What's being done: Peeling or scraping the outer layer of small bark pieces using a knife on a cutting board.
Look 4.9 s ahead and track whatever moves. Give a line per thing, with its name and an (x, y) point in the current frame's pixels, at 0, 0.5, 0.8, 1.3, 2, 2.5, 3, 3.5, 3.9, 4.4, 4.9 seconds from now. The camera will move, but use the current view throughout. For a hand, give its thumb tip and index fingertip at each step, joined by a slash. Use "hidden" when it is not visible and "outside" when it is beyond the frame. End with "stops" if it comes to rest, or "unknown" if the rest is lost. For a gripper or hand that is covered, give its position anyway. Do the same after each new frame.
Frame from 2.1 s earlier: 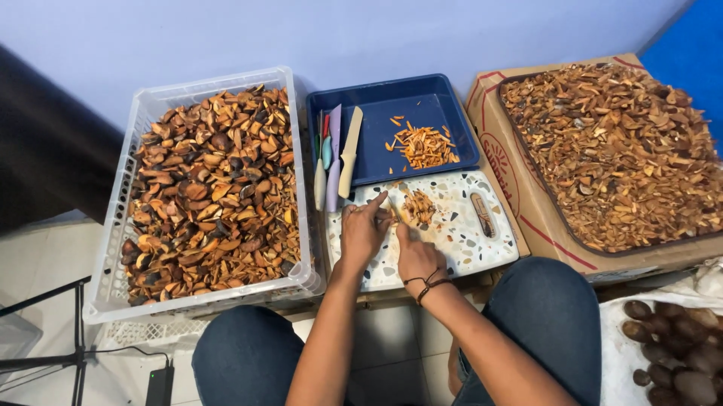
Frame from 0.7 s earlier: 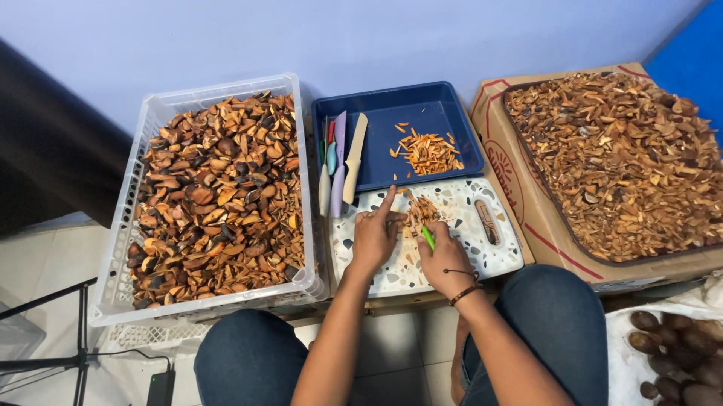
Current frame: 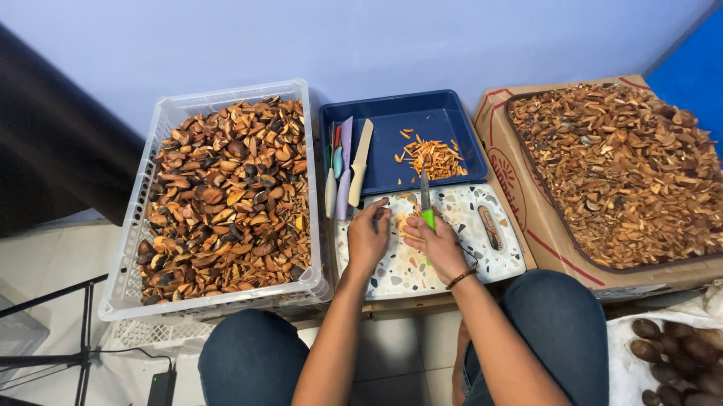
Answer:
green-handled knife: (427, 209) (467, 218) (483, 208) (461, 203) (450, 215) stops
small heap of chopped bark slivers: (420, 217) (420, 217) (420, 217) (420, 217) (428, 221) (429, 218) (446, 151) (424, 155) hidden hidden hidden
left hand: (388, 217)/(389, 201) (405, 222)/(399, 203) (423, 212)/(405, 192) (414, 217)/(417, 206) (375, 225)/(377, 207) (379, 223)/(377, 205) stops
right hand: (418, 221)/(411, 219) (465, 227)/(470, 221) (492, 236)/(497, 219) (457, 219)/(466, 199) (421, 225)/(414, 211) (429, 223)/(422, 223) (442, 145)/(443, 136) (431, 147)/(421, 144) (406, 223)/(400, 206) (419, 247)/(417, 243) (421, 232)/(417, 236)

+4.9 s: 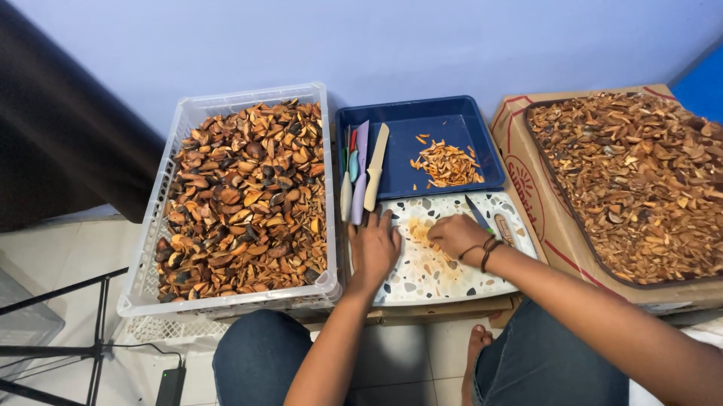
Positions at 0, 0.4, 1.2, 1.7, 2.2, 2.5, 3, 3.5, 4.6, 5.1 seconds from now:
orange-brown bark piece: hidden hidden hidden hidden hidden hidden hidden hidden (313, 166) (420, 229)
right hand: (435, 240)/(431, 243) (446, 157)/(440, 156) (442, 178)/(428, 173) (439, 227)/(430, 223) (446, 257)/(438, 252) (443, 247)/(439, 249) (433, 197)/(429, 199) (396, 152)/(393, 149) (310, 164)/(298, 155) (421, 230)/(414, 218)

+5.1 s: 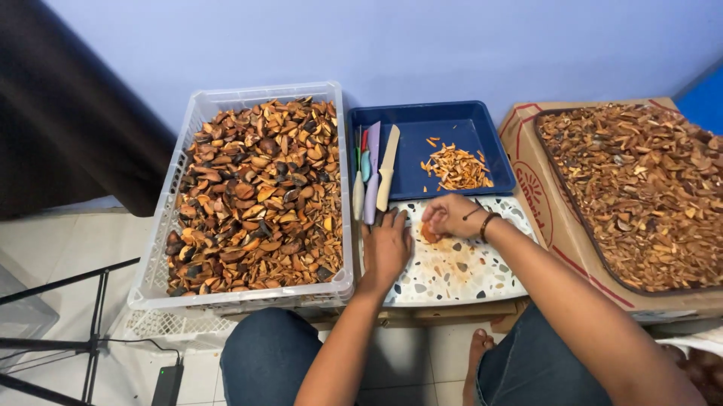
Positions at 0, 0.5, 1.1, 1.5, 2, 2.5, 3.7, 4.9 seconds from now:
green-handled knife: (531, 230) (531, 230) (532, 253) (523, 236) (491, 253) (488, 247) (500, 245) (479, 234)
left hand: (408, 229)/(406, 211) (441, 248)/(441, 232) (436, 248)/(437, 234) (435, 247)/(436, 233) (435, 246)/(434, 237) stops
right hand: (431, 233)/(425, 220) (463, 220)/(460, 213) (495, 249)/(495, 226) (473, 254)/(471, 244) (456, 270)/(454, 254) (454, 264)/(453, 256) (441, 263)/(439, 256) (449, 267)/(451, 254)

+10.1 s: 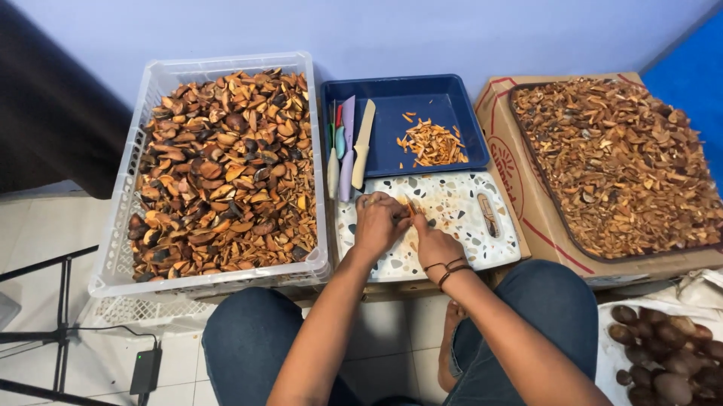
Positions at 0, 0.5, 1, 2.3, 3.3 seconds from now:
green-handled knife: (413, 212) (417, 218) (423, 228) (427, 225) (422, 220)
right hand: (424, 236)/(418, 230) (425, 247)/(418, 237) (430, 259)/(425, 252) (430, 245)/(432, 233) (427, 246)/(426, 237)

